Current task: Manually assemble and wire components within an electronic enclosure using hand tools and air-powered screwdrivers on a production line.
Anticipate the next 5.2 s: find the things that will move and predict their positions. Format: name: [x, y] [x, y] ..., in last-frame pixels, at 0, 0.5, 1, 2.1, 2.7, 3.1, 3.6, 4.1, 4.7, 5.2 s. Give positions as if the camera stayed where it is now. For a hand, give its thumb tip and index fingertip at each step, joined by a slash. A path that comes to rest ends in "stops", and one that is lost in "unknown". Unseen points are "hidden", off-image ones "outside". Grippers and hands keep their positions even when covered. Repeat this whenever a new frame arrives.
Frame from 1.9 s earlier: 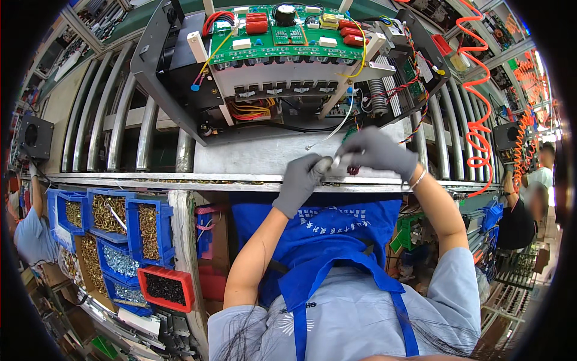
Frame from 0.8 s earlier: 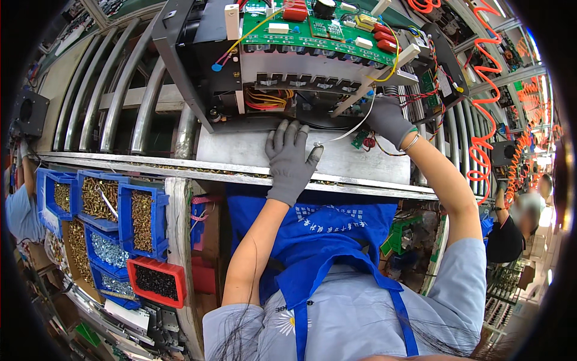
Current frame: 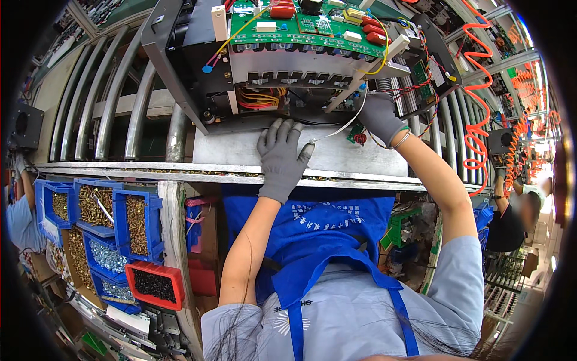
red wire-wound ring coil: [360, 138] [360, 138] [360, 138] [360, 138] [352, 132] [355, 104] [335, 110] [326, 117] [328, 126] [327, 126]
left hand: [313, 145]/[300, 123] [311, 145]/[298, 124] [312, 146]/[299, 126] [355, 182]/[355, 180] [341, 128]/[348, 133] [341, 110]/[333, 104] [326, 116]/[315, 114] [326, 124]/[313, 115] [331, 130]/[320, 114] [344, 150]/[339, 132]
right hand: [364, 109]/[364, 107] [363, 109]/[363, 108] [351, 126]/[357, 122] [351, 141]/[359, 130] [368, 119]/[361, 124] [350, 128]/[347, 123] [350, 154]/[343, 159] [349, 81]/[343, 90] [358, 86]/[351, 98] [365, 132]/[354, 119]

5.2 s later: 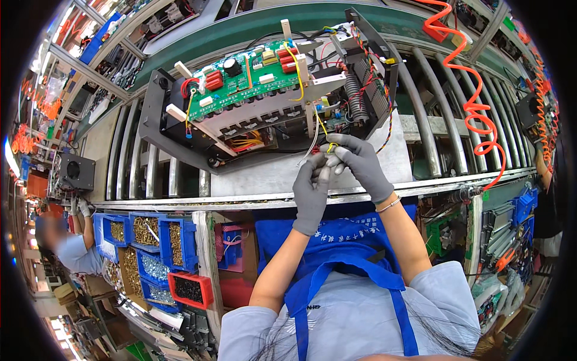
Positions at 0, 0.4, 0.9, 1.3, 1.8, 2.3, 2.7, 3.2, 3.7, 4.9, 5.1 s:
yellow wire: [322, 128] [325, 131] [312, 132] [305, 139] [325, 133] [327, 143] [342, 137] [327, 148] [325, 151] stops
left hand: [327, 170]/[321, 154] [328, 155]/[326, 145] [309, 152]/[316, 149] [297, 168]/[311, 162] [209, 255]/[198, 250] [181, 250]/[175, 245] [180, 250]/[178, 250] [272, 214]/[279, 209] [306, 197]/[312, 194] [307, 191]/[299, 175] [314, 188]/[305, 171]
right hand: [339, 149]/[330, 139] [334, 146]/[332, 143] [311, 163]/[312, 159] [341, 154]/[336, 155] [324, 164]/[317, 166] [336, 179]/[327, 174] [362, 172]/[357, 160] [319, 184]/[312, 182] [315, 185]/[303, 180] [313, 181]/[310, 176] [316, 181]/[313, 177]

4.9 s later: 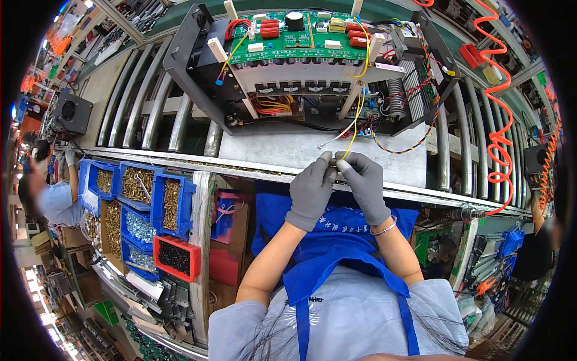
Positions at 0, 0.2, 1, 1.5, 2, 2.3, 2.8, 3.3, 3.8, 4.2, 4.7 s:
small green circuit board: [365, 131] [365, 131] [373, 134] [388, 133] [380, 133] [378, 132] [376, 131] [375, 126] [374, 128] [372, 134] [372, 139]
yellow wire: [355, 131] [356, 131] [362, 124] [377, 109] [370, 122] [373, 108] [372, 118] [366, 109] stops
left hand: [331, 171]/[327, 153] [337, 170]/[332, 150] [360, 155]/[361, 149] [379, 134]/[381, 128] [375, 154]/[374, 152] [374, 126]/[378, 125] [378, 153]/[376, 150] [360, 135]/[362, 135] [359, 136]/[361, 135] [368, 135]/[368, 134] [363, 134]/[363, 135]
right hand: [342, 163]/[338, 156] [344, 163]/[340, 158] [375, 137]/[379, 131] [386, 132]/[383, 128] [384, 129]/[378, 130] [382, 130]/[377, 131] [382, 130]/[379, 130] [379, 130]/[376, 128] [380, 132]/[378, 129] [376, 140]/[379, 134] [380, 149]/[380, 138]

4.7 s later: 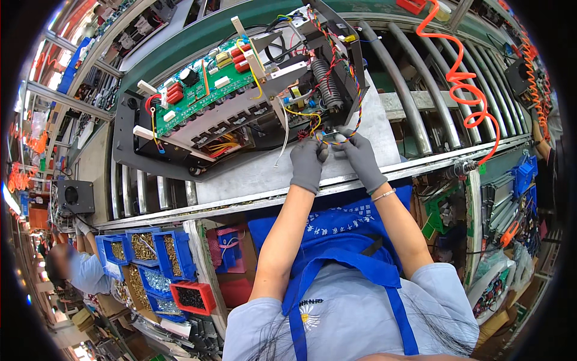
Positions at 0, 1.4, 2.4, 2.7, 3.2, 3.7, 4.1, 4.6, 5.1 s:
yellow wire: [311, 114] [313, 110] [309, 127] [310, 125] [308, 124] [307, 124] [307, 121] [308, 123] [317, 121]
left hand: [318, 135]/[319, 136] [316, 113]/[316, 109] [315, 149]/[312, 147] [310, 141]/[314, 135] [314, 141]/[314, 133] [318, 151]/[314, 148] [319, 147]/[315, 146] [323, 147]/[317, 148] [327, 151]/[323, 147]
right hand: [339, 143]/[337, 132] [327, 125]/[324, 131] [322, 136]/[329, 138] [322, 135]/[328, 136] [321, 134]/[328, 136] [322, 136]/[329, 136] [319, 140]/[330, 139] [322, 136]/[329, 138] [325, 131]/[334, 132]

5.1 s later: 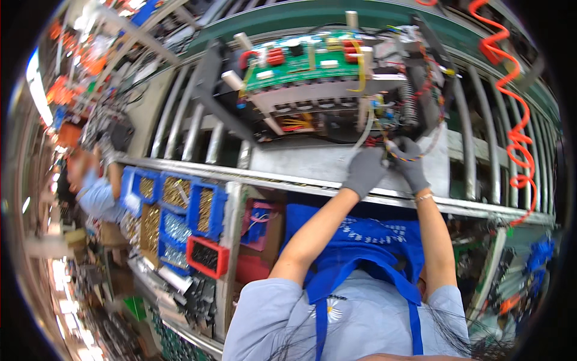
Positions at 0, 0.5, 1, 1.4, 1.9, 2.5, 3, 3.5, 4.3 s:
yellow wire: [383, 132] [380, 127] [377, 128] stops
left hand: [385, 162]/[381, 158] [389, 164]/[387, 159] [376, 162]/[378, 162] [374, 163]/[376, 158] [371, 161]/[369, 148] [372, 157]/[369, 148] [372, 154]/[369, 144] [371, 151]/[369, 143] [376, 158]/[375, 149]

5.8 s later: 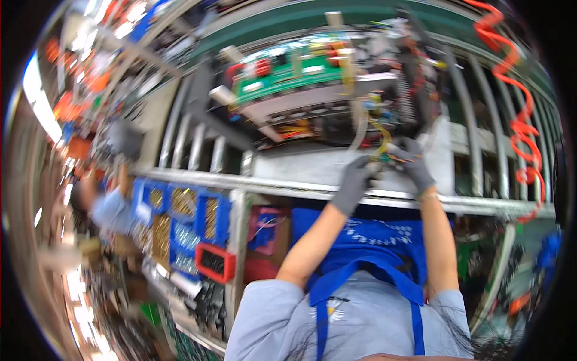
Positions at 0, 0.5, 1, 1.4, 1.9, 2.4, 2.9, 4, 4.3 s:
small green circuit board: [384, 158] [388, 154] [393, 159] [384, 153] [384, 153] [387, 147] [393, 148] hidden hidden
yellow wire: [383, 134] [387, 130] [394, 131] [385, 126] [387, 126] [389, 125] [390, 125] [387, 114] [387, 114]
left hand: [377, 164]/[380, 163] [381, 158]/[384, 156] [383, 159]/[385, 154] [377, 157]/[378, 152] [376, 157]/[379, 154] [385, 160]/[382, 158] [394, 158]/[392, 139] [394, 133]/[391, 116] [397, 136]/[396, 120]
right hand: [389, 145]/[390, 148] [395, 141]/[393, 144] [398, 147]/[398, 148] [391, 147]/[390, 151] [390, 148]/[389, 150] [394, 148]/[392, 148] [399, 154]/[402, 144] [434, 184]/[432, 174] [485, 243]/[483, 232]

